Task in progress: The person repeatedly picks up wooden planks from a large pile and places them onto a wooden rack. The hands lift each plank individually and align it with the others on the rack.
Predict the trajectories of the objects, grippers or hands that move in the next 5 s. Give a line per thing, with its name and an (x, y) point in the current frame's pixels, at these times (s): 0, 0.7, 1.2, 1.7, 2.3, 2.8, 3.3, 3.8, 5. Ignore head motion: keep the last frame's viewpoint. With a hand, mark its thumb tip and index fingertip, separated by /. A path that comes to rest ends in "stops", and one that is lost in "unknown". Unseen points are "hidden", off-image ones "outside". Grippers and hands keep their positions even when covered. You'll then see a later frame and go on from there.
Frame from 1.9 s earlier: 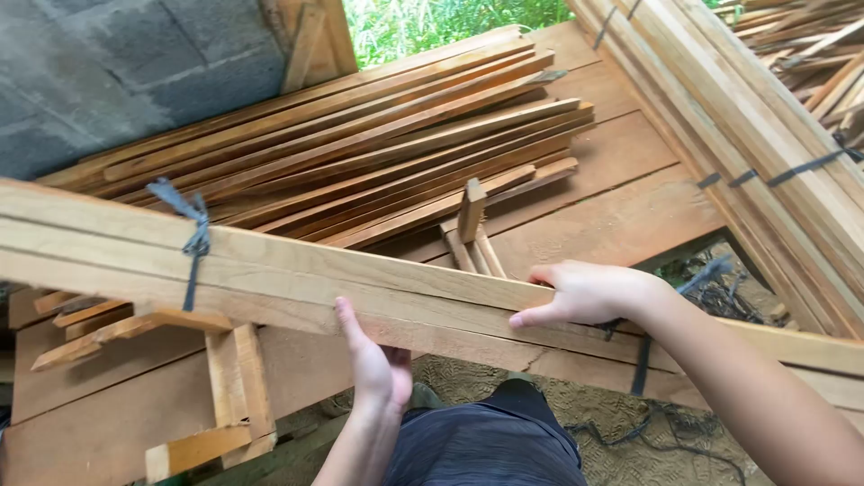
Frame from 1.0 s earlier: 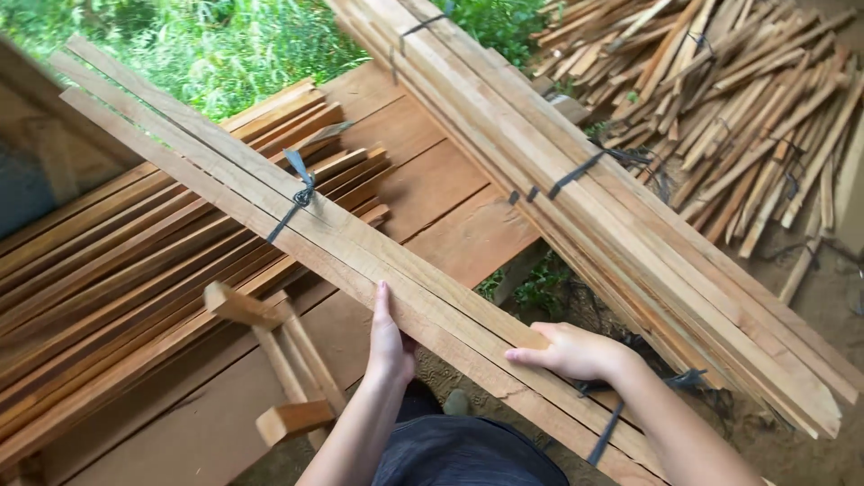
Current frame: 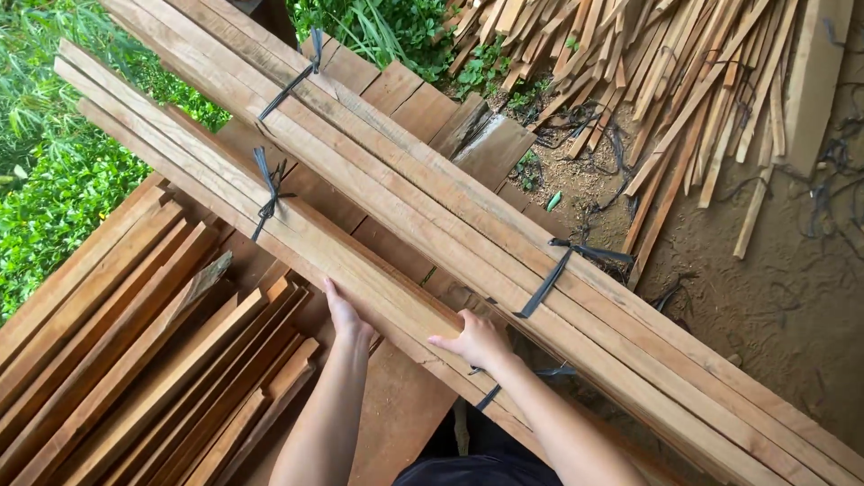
tied bundle of wooden planks: (371, 294) (382, 298) (384, 280) (383, 275) (387, 281) (413, 279) stops
left hand: (325, 280)/(346, 277) (345, 286)/(348, 295) (353, 278)/(348, 280) (370, 287)/(356, 280) (416, 321)/(405, 291) (415, 352)/(389, 320) (388, 429)/(345, 411) outside outside
right hand: (432, 341)/(459, 321) (437, 338)/(455, 322) (418, 341)/(427, 281) (426, 343)/(431, 288) (426, 357)/(428, 310) (440, 356)/(446, 317) (440, 449)/(437, 399) outside outside

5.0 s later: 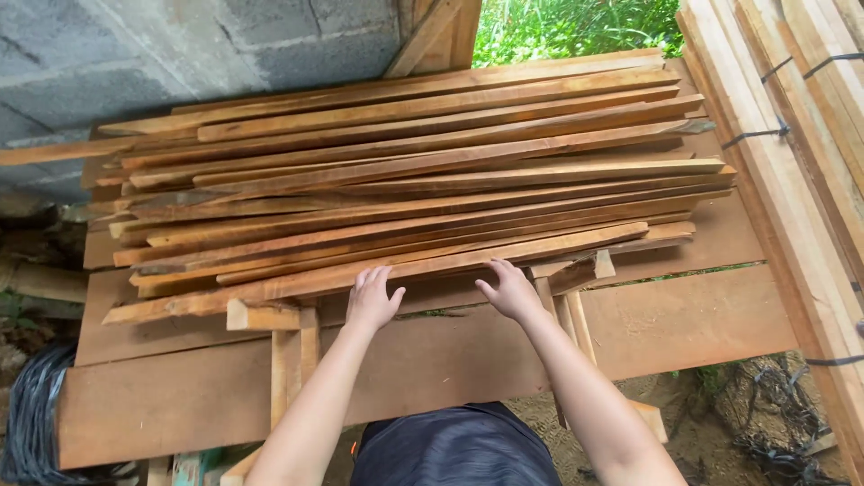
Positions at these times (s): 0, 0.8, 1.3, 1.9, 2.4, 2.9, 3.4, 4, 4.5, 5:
shorter wooden plank: (439, 263) (461, 246) (441, 279) (440, 325) (450, 322) (458, 378) (455, 392) (455, 398) stops
left hand: (403, 291)/(390, 269) (392, 272)/(392, 250) (400, 303)/(396, 273) (417, 343)/(416, 323) (420, 338)/(405, 319) (419, 402)/(406, 379) (416, 411)/(405, 389) (417, 404)/(406, 402) (396, 278)/(384, 253) (375, 266)/(377, 240)
right hand: (480, 284)/(486, 265) (495, 257)/(493, 228) (482, 293)/(486, 259) (466, 336)/(470, 313) (463, 331)/(471, 312) (472, 387)/(478, 367) (471, 404)/(480, 387) (469, 399)/(481, 391) (473, 271)/(480, 246) (465, 257)/(481, 219)

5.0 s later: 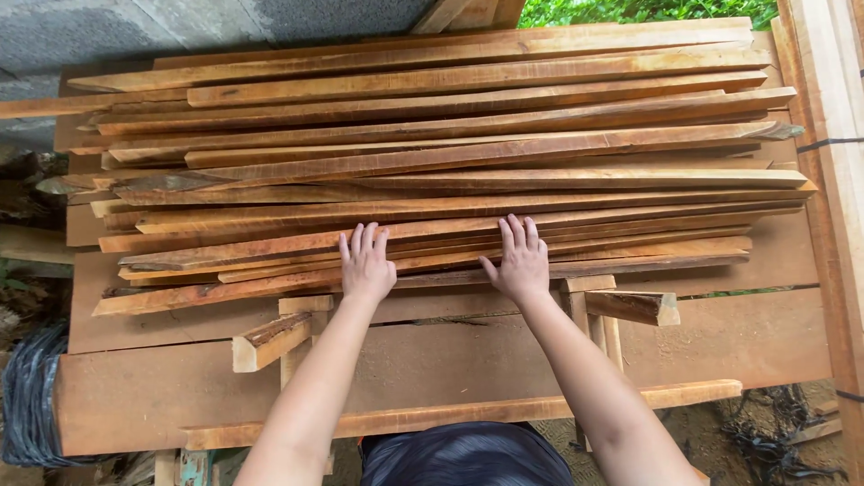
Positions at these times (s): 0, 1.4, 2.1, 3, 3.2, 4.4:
long wooden plank with pointed end: (452, 227) (462, 367) (455, 334) (457, 395) stops
left hand: (380, 263)/(383, 233) (366, 389)/(356, 360) (424, 391)/(423, 377) (447, 429)/(448, 419) (446, 430)/(449, 418) (449, 437)/(446, 425)
right hand: (482, 260)/(504, 220) (513, 377)/(516, 347) (469, 344)/(469, 322) (464, 404)/(463, 381) (464, 407)/(463, 384) (466, 402)/(475, 383)

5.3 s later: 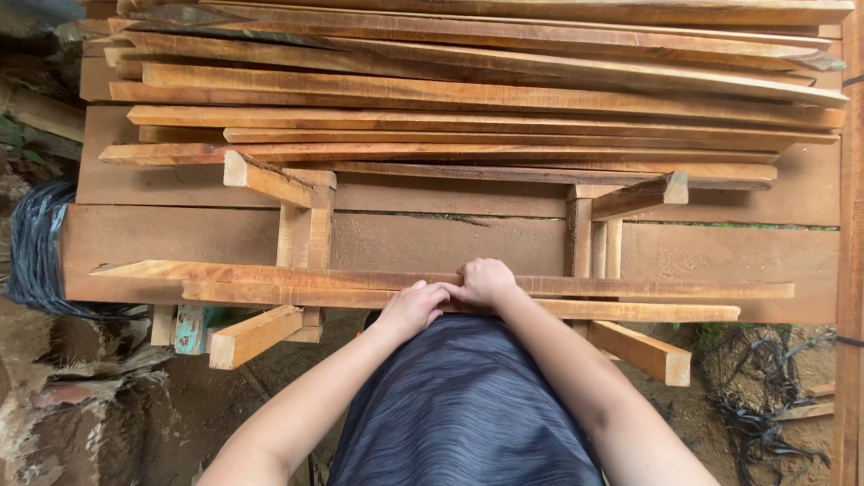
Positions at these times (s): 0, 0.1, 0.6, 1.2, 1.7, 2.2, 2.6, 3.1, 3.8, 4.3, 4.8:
shorter wooden plank: (459, 304) (458, 304) (458, 306) (457, 303) (459, 307) (459, 307) (459, 307) (462, 286) (467, 273) (461, 289) (458, 284)
long wooden plank with pointed end: (445, 283) (445, 284) (445, 287) (443, 281) (447, 272) (447, 282) (442, 286) (446, 281) (449, 290) (444, 307) (445, 305)
left hand: (439, 315)/(443, 301) (438, 317)/(443, 303) (438, 318)/(443, 305) (435, 315)/(441, 285) (434, 317)/(426, 259) (434, 316)/(424, 267) (396, 300)/(413, 273) (397, 296)/(412, 281) (420, 303)/(414, 259) (421, 317)/(411, 275) (427, 317)/(407, 268)
right hand: (443, 287)/(466, 283) (443, 291)/(467, 287) (442, 293)/(465, 289) (445, 292)/(465, 281) (458, 277)/(475, 266) (454, 296)/(476, 281) (446, 320)/(455, 276) (477, 298)/(471, 284) (459, 295)/(471, 266) (452, 309)/(467, 282) (453, 293)/(462, 275)

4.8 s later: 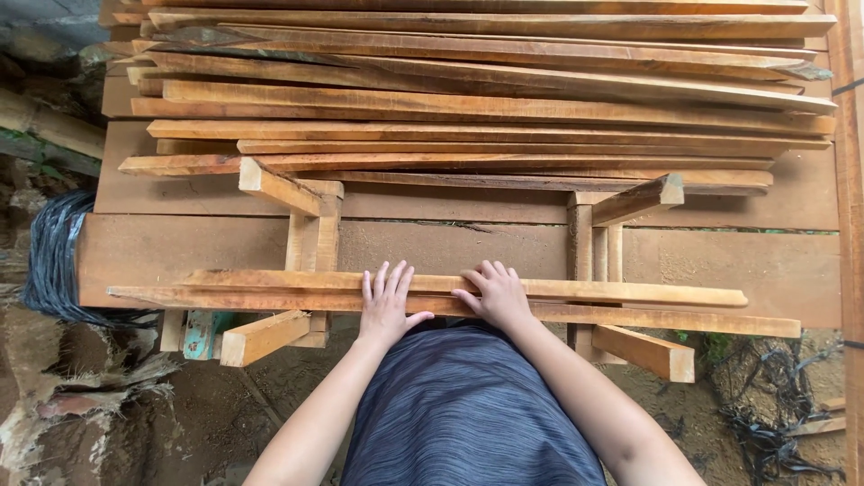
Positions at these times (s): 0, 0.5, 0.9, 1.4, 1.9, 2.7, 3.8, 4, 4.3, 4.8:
long square-ended wooden plank: (486, 107) (486, 107) (486, 107) (486, 107) (486, 107) (472, 120) (453, 241) (455, 262) (452, 267) (449, 260)
left hand: (431, 318)/(411, 269) (429, 314)/(410, 275) (429, 312)/(410, 275) (426, 260)/(413, 257) (406, 126)/(400, 95) (415, 137)/(411, 99) (399, 256)/(396, 235) (402, 279)/(396, 254) (416, 310)/(400, 264) (406, 316)/(407, 286)
right hand: (457, 293)/(465, 277) (445, 314)/(464, 285) (447, 318)/(465, 283) (472, 245)/(481, 226) (525, 131)/(536, 95) (537, 138)/(545, 109) (475, 249)/(479, 234) (478, 269)/(481, 254) (470, 276)/(475, 262) (455, 272)/(470, 261)

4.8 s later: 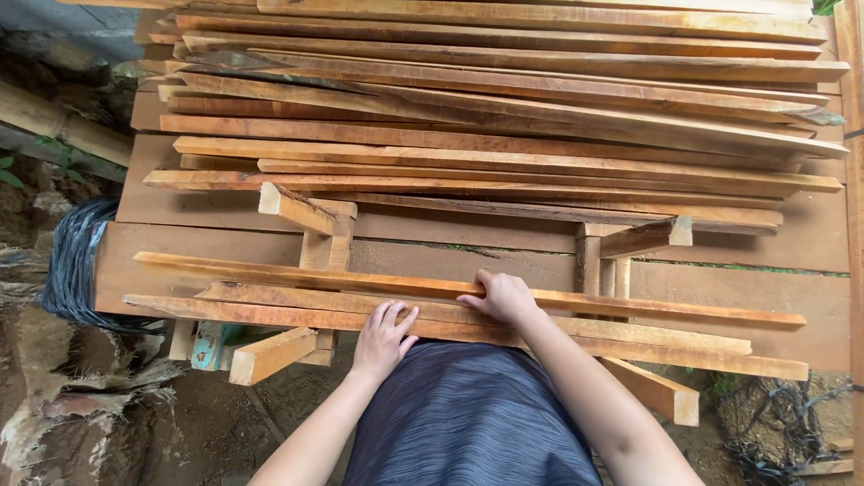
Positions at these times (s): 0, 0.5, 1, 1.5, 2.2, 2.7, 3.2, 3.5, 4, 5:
reddish plank with gray tips: (493, 80) (493, 80) (493, 80) (493, 80) (493, 80) (493, 80) (511, 88) (503, 97) (487, 140) (487, 140)
pale tapered wooden plank: (499, 111) (499, 111) (499, 111) (499, 111) (499, 111) (499, 111) (499, 111) (504, 115) (482, 166) (482, 166)
thick golden wooden plank: (527, 15) (527, 15) (527, 15) (527, 15) (527, 15) (527, 15) (527, 15) (527, 15) (527, 15) (509, 54)
left hand: (414, 340)/(416, 311) (415, 338)/(417, 309) (414, 338)/(415, 303) (414, 340)/(402, 276) (423, 335)/(410, 275) (430, 150)/(418, 122) (434, 116)/(424, 74) (424, 122)/(416, 84) (419, 70)/(410, 55) (427, 31)/(422, 40)
right hand: (464, 300)/(480, 289) (458, 300)/(469, 288) (446, 308)/(471, 293) (447, 308)/(471, 293) (456, 287)/(470, 286) (533, 139)/(547, 115) (552, 136)/(561, 82) (554, 137)/(562, 91) (559, 82)/(572, 59) (563, 50)/(575, 46)

